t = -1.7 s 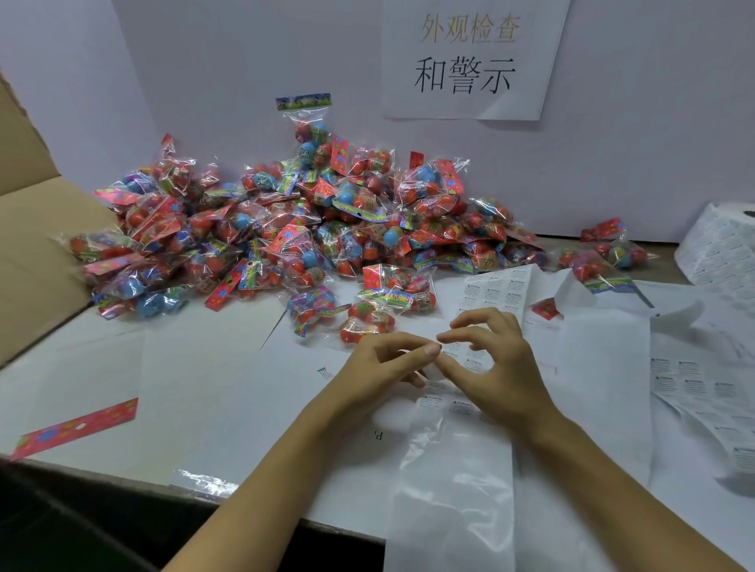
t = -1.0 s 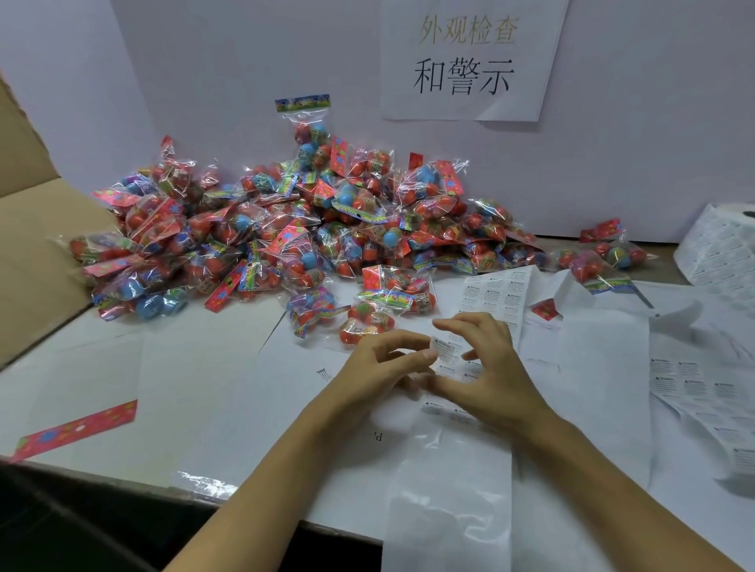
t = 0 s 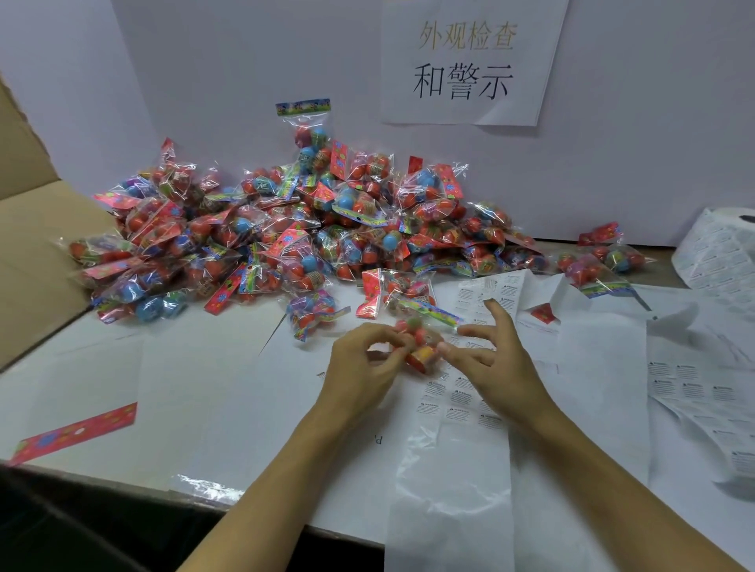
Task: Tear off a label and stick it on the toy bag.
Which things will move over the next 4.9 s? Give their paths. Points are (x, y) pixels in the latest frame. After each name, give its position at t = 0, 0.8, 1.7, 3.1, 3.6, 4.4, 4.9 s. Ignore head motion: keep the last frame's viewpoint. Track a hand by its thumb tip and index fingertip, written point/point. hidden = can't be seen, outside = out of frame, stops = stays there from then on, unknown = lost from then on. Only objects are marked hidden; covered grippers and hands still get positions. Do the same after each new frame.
clear bag of red toy eggs: (420, 342) (423, 363) (413, 325) (404, 322) stops
small white label: (487, 290) (485, 285) (514, 279) (430, 356) stops
left hand: (406, 346)/(410, 345) (421, 342)/(429, 341) (424, 355)/(417, 327) (428, 362)/(411, 316) (421, 354)/(408, 316) (419, 345)/(406, 315) (423, 345)/(407, 314)
right hand: (438, 345)/(479, 294) (440, 348)/(474, 290) (491, 302)/(501, 289) (438, 346)/(445, 367) (453, 334)/(459, 340) (433, 349)/(437, 354) (435, 342)/(438, 354)

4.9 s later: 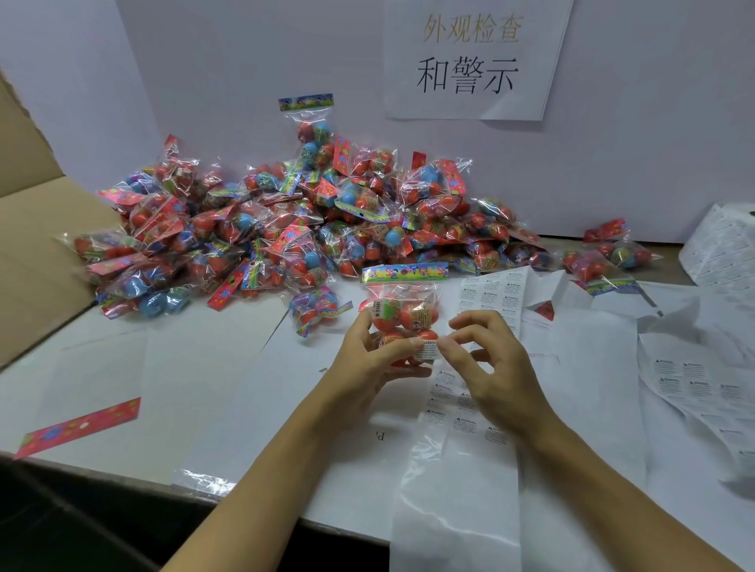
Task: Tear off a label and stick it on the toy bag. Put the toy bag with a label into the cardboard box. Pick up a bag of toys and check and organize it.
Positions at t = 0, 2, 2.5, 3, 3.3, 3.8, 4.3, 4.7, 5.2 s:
clear bag of blue and red toy eggs: (315, 309) hidden hidden hidden (418, 357) (426, 347) (413, 335) (417, 347) (420, 348)
long white strip of labels: (470, 399) (470, 399) (470, 399) (470, 399) (470, 399) (470, 399) (562, 375) (585, 370) (593, 383)

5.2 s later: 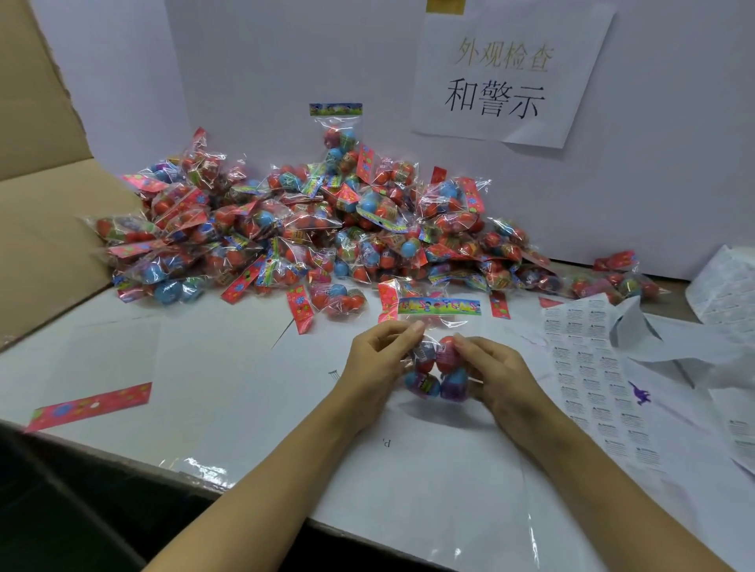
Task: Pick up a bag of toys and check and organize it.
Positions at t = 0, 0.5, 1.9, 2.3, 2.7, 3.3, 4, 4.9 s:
clear bag of blue and red toy eggs: (436, 360) (437, 376) (444, 364) (431, 354) (454, 357) (445, 361) (439, 363) (447, 324)
left hand: (424, 324)/(431, 335) (433, 349)/(433, 356) (451, 362)/(443, 346) (440, 352)/(425, 336) (427, 332)/(445, 342) (435, 346)/(439, 353) (430, 345)/(425, 348) (442, 351)/(441, 336)
right hand: (452, 331)/(435, 348) (448, 347)/(434, 354) (463, 342)/(448, 343) (451, 345)/(457, 330) (443, 364)/(454, 335) (468, 344)/(444, 338) (454, 344)/(441, 346) (445, 351)/(443, 365)

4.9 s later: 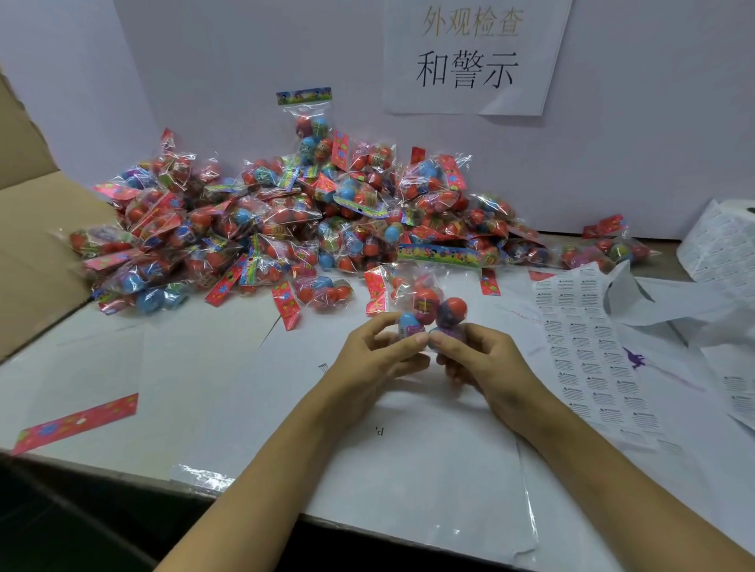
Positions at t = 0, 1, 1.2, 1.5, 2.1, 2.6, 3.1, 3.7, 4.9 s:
clear bag of blue and red toy eggs: (432, 307) (436, 297) (435, 296) (431, 293) (429, 321) (428, 330) (426, 335) (437, 360) (417, 354)
left hand: (428, 334)/(428, 319) (415, 334)/(419, 326) (409, 333)/(419, 331) (404, 327)/(408, 329) (406, 342)/(409, 344) (401, 345)/(404, 349) (412, 327)/(387, 341) (428, 333)/(424, 345) (408, 341)/(382, 294)
right hand: (430, 333)/(432, 348) (448, 336)/(435, 353) (451, 331)/(435, 345) (446, 324)/(456, 340) (453, 337)/(461, 350) (447, 341)/(460, 361) (457, 321)/(459, 359) (444, 326)/(436, 339) (451, 316)/(474, 294)

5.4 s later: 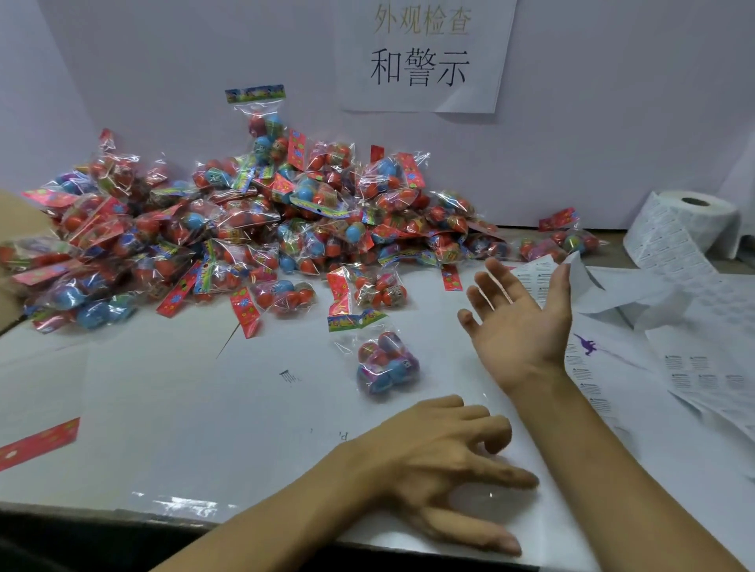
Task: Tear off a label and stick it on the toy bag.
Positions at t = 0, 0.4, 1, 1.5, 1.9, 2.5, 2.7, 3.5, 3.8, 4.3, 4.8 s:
long white strip of labels: (572, 395) (575, 396) (528, 376) (526, 390) (504, 392) (500, 374) (483, 361) (479, 386) (487, 384) (472, 376) (472, 376)
small white label: hidden hidden hidden hidden hidden hidden hidden (466, 391) (482, 362) (409, 317) (390, 293)
left hand: (508, 521)/(527, 463) (507, 548)/(555, 486) (518, 475)/(480, 460) (494, 429)/(461, 401) (497, 441)/(474, 392) (475, 404)/(458, 308) (467, 386)/(452, 327) (475, 400)/(463, 323) (478, 407)/(470, 359) (397, 309)/(428, 337) (377, 289)/(394, 304)
right hand: (556, 263)/(480, 262) (548, 247)/(462, 252) (588, 201)/(531, 216) (503, 346)/(482, 343) (509, 326)/(491, 319) (495, 296)/(485, 287) (478, 326)/(472, 325) (463, 397)/(461, 399) (491, 355)/(494, 365) (415, 323)/(413, 308) (394, 296)/(385, 299)

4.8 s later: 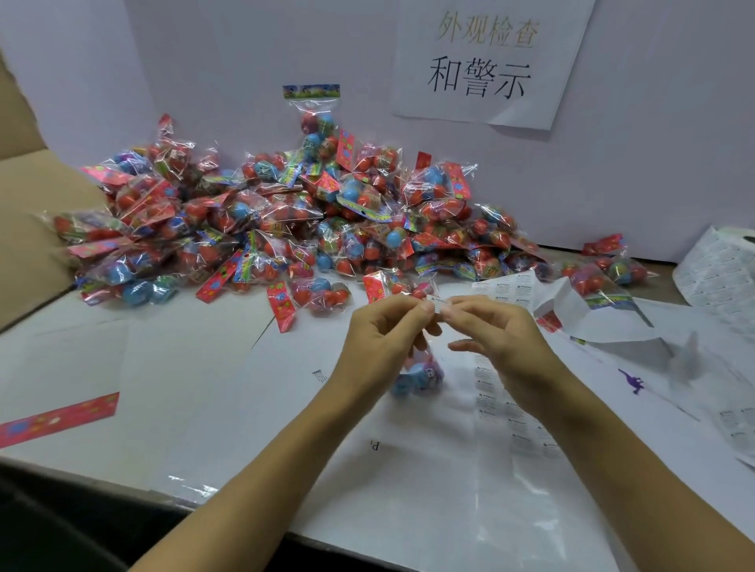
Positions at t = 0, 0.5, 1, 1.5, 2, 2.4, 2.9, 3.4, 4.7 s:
clear bag of blue and red toy eggs: (415, 368) (420, 376) (430, 360) (427, 354) (433, 336) (412, 315) (408, 306) (407, 311) (405, 312)
small white label: (438, 304) (471, 285) (500, 286) (499, 284) (517, 286) (439, 327) (431, 340) stops
left hand: (424, 299)/(442, 317) (408, 340)/(397, 346) (419, 308)/(412, 313) (424, 327)/(430, 334) (446, 368)/(439, 336) (407, 324)/(412, 316) (416, 340)/(414, 313) (432, 349)/(417, 306) (430, 332)/(413, 300)
right hand: (443, 309)/(430, 310) (437, 332)/(465, 291) (447, 324)/(487, 291) (445, 325)/(488, 291) (483, 300)/(507, 291) (446, 333)/(442, 342) (435, 343)/(436, 351) (429, 340)/(439, 355) (441, 335)/(448, 339)

